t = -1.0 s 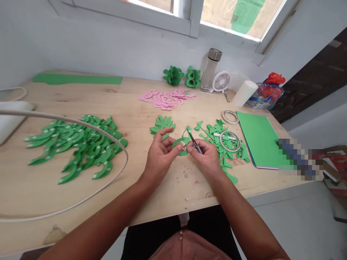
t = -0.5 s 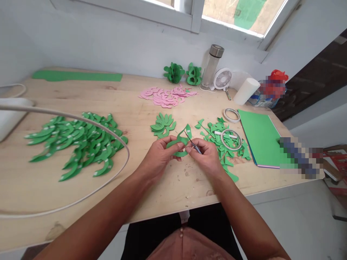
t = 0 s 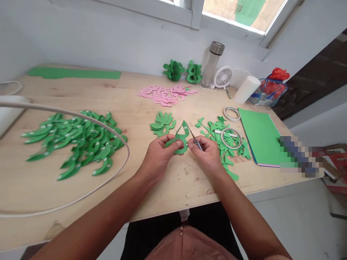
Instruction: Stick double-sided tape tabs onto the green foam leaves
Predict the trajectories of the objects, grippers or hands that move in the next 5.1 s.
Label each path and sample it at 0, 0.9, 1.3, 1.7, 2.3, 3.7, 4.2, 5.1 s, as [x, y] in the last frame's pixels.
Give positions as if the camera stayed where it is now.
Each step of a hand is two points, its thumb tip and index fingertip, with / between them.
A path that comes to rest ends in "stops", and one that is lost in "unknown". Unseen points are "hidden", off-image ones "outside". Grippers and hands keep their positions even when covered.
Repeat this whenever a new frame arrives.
curved green foam leaf: [182, 139] [185, 141] [185, 139] [184, 137] [183, 136] [185, 136] [184, 136] [188, 135]
left hand: [186, 143]/[178, 142] [188, 145]/[182, 144] [192, 149]/[188, 151] [189, 145]/[185, 148] [190, 145]/[187, 147] [187, 146]/[186, 148] [185, 146]/[184, 148] [189, 145]/[187, 145]

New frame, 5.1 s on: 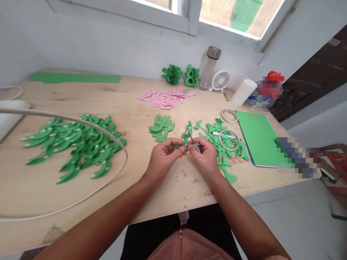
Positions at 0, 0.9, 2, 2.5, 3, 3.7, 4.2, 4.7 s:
blue-handled thread snips: [194, 143] [199, 139] [209, 132] [210, 133] [208, 133] [208, 133] [204, 133] [202, 135]
curved green foam leaf: [185, 137] [186, 136] [189, 136] [118, 133] [63, 162] hidden hidden hidden
left hand: [187, 147]/[184, 146] [185, 146]/[184, 143] [182, 144]/[184, 142] [118, 131]/[119, 130] [62, 160]/[62, 159] [96, 151]/[99, 139] [148, 148]/[153, 145] [156, 142]/[160, 141]
right hand: [188, 146]/[189, 149] [192, 140]/[192, 141] [200, 135]/[203, 130] [201, 136]/[204, 130] [199, 136]/[203, 129] [199, 136]/[202, 130] [196, 137]/[198, 132] [195, 139]/[195, 134]

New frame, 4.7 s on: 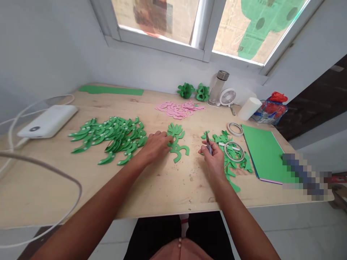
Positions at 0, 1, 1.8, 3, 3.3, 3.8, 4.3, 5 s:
curved green foam leaf: [177, 153] [172, 157] [170, 156] [169, 156] [169, 155] [170, 155] [189, 151] [195, 151]
left hand: [168, 147]/[171, 146] [168, 153]/[171, 156] [168, 149]/[169, 146] [171, 148]/[172, 146] [171, 148]/[173, 146] [172, 146]/[173, 149] [193, 141]/[189, 144] [196, 146]/[192, 143]

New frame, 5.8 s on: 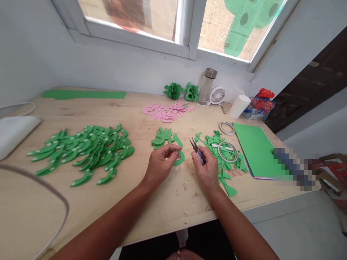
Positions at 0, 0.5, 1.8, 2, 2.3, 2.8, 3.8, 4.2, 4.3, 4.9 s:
blue-handled thread snips: [197, 151] [187, 156] [183, 160] [184, 160] [183, 160] [194, 154] [195, 153] [195, 153] [195, 153] [201, 149]
curved green foam leaf: [179, 151] [174, 152] [172, 154] [172, 154] [171, 152] [181, 156] [184, 159] stops
left hand: [179, 153]/[181, 151] [174, 146]/[177, 148] [176, 150]/[175, 153] [176, 150]/[175, 153] [175, 147]/[173, 149] [183, 152]/[183, 155] [186, 157]/[188, 158] [186, 157]/[188, 158] [186, 158]/[188, 158] [186, 161]/[186, 156]
right hand: [193, 154]/[193, 152] [184, 162]/[186, 156] [180, 166]/[182, 161] [180, 166]/[182, 161] [180, 166]/[182, 161] [188, 157]/[187, 157] [188, 157]/[190, 160] [188, 158]/[190, 160] [188, 158]/[190, 161] [193, 154]/[195, 157]

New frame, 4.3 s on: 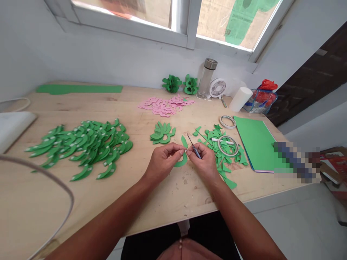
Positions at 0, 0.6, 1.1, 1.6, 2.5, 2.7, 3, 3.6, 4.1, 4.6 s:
blue-handled thread snips: [194, 147] [200, 143] [198, 144] [195, 145] [193, 148] stops
curved green foam leaf: [183, 153] [184, 153] [185, 157] [181, 159] [181, 161] stops
left hand: [185, 152]/[187, 152] [185, 155]/[185, 150] [186, 158]/[186, 153] [187, 155]/[186, 156] [185, 156]/[185, 160] [185, 157]/[184, 160] [185, 157]/[184, 160] [186, 155]/[183, 162] [185, 155]/[183, 161] [187, 154]/[185, 159]

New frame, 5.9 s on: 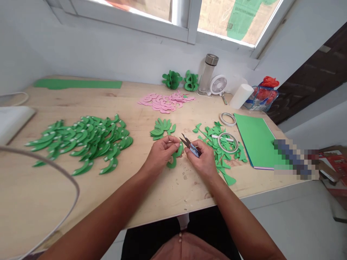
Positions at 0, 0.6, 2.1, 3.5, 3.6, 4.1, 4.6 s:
blue-handled thread snips: [190, 146] [187, 148] [183, 152] [180, 154] [180, 154] [180, 154] [189, 146]
curved green foam leaf: [175, 155] [169, 148] [173, 144] [173, 143] [173, 143] [172, 143] [165, 153]
left hand: [183, 144]/[179, 144] [176, 140]/[177, 137] [174, 145]/[174, 149] [175, 146]/[174, 152] [174, 145]/[173, 152] [174, 143]/[174, 149] [176, 144]/[176, 148]

